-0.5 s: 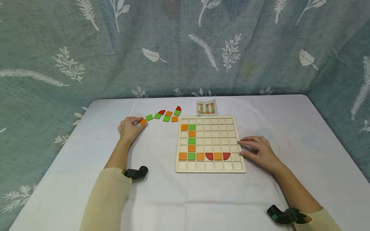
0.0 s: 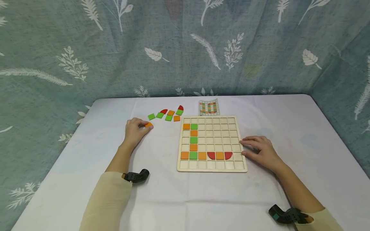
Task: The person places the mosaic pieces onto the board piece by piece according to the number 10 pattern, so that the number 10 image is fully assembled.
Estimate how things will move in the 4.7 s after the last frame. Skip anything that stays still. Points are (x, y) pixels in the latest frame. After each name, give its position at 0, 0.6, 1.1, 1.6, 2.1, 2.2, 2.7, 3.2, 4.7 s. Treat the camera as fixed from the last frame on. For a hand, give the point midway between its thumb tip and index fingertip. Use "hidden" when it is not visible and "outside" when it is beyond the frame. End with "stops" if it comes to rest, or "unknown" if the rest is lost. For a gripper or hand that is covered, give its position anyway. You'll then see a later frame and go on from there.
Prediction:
orange square tile: (149, 125) (158, 126) (171, 126) (187, 128) (204, 132) (206, 133) (210, 138) stops
left hand: (143, 125) (154, 127) (166, 127) (183, 128) (199, 133) (202, 133) (205, 139) (206, 140) (176, 120)

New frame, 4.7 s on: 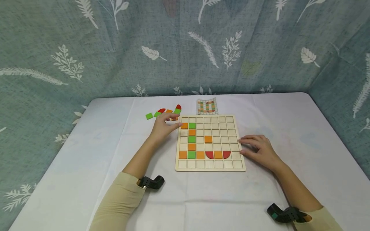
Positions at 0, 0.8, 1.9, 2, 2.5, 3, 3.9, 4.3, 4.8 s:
green square tile: (149, 116) (148, 116) (153, 123) (154, 124) (159, 128) (165, 130) (193, 130) (203, 137) (208, 144)
left hand: (174, 119) (143, 114) (144, 123) (145, 124) (150, 129) (158, 131) (186, 130) (195, 138) (199, 145)

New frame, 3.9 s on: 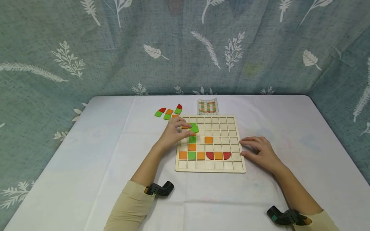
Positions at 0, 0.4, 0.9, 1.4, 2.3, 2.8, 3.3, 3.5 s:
green square tile: (194, 130) (204, 137) (208, 144) (209, 147) stops
left hand: (187, 130) (196, 138) (199, 145) (200, 148) (195, 140) (177, 126) (155, 118) (150, 114)

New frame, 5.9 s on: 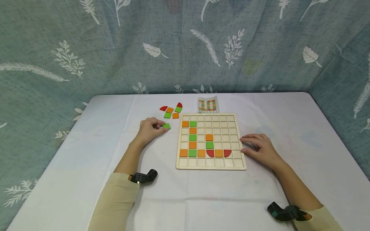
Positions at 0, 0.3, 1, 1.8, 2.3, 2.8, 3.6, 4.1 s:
green square tile: (166, 126) (172, 127) (191, 129) (223, 136) (228, 145) stops
left hand: (160, 127) (165, 127) (184, 130) (216, 137) (222, 145) (220, 145) (214, 137) (202, 129)

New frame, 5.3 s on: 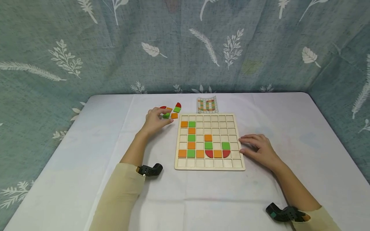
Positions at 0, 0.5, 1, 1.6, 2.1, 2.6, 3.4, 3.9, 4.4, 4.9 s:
orange square tile: (175, 116) (175, 116) (175, 117) (182, 120) (196, 121) (212, 127) (227, 137) stops
left hand: (165, 115) (166, 114) (167, 118) (173, 120) (188, 122) (204, 128) (218, 138) (217, 137) (212, 136) (201, 130)

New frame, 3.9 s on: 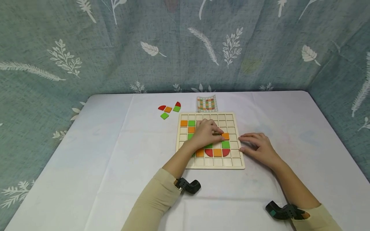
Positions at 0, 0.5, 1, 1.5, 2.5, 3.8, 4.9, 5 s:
green square tile: (165, 116) (165, 116) (165, 116) (165, 116) (165, 116) (196, 118) (206, 129) (208, 129)
left hand: (217, 136) (212, 135) (201, 129) (184, 122) (159, 116) (190, 119) (201, 128) (201, 129)

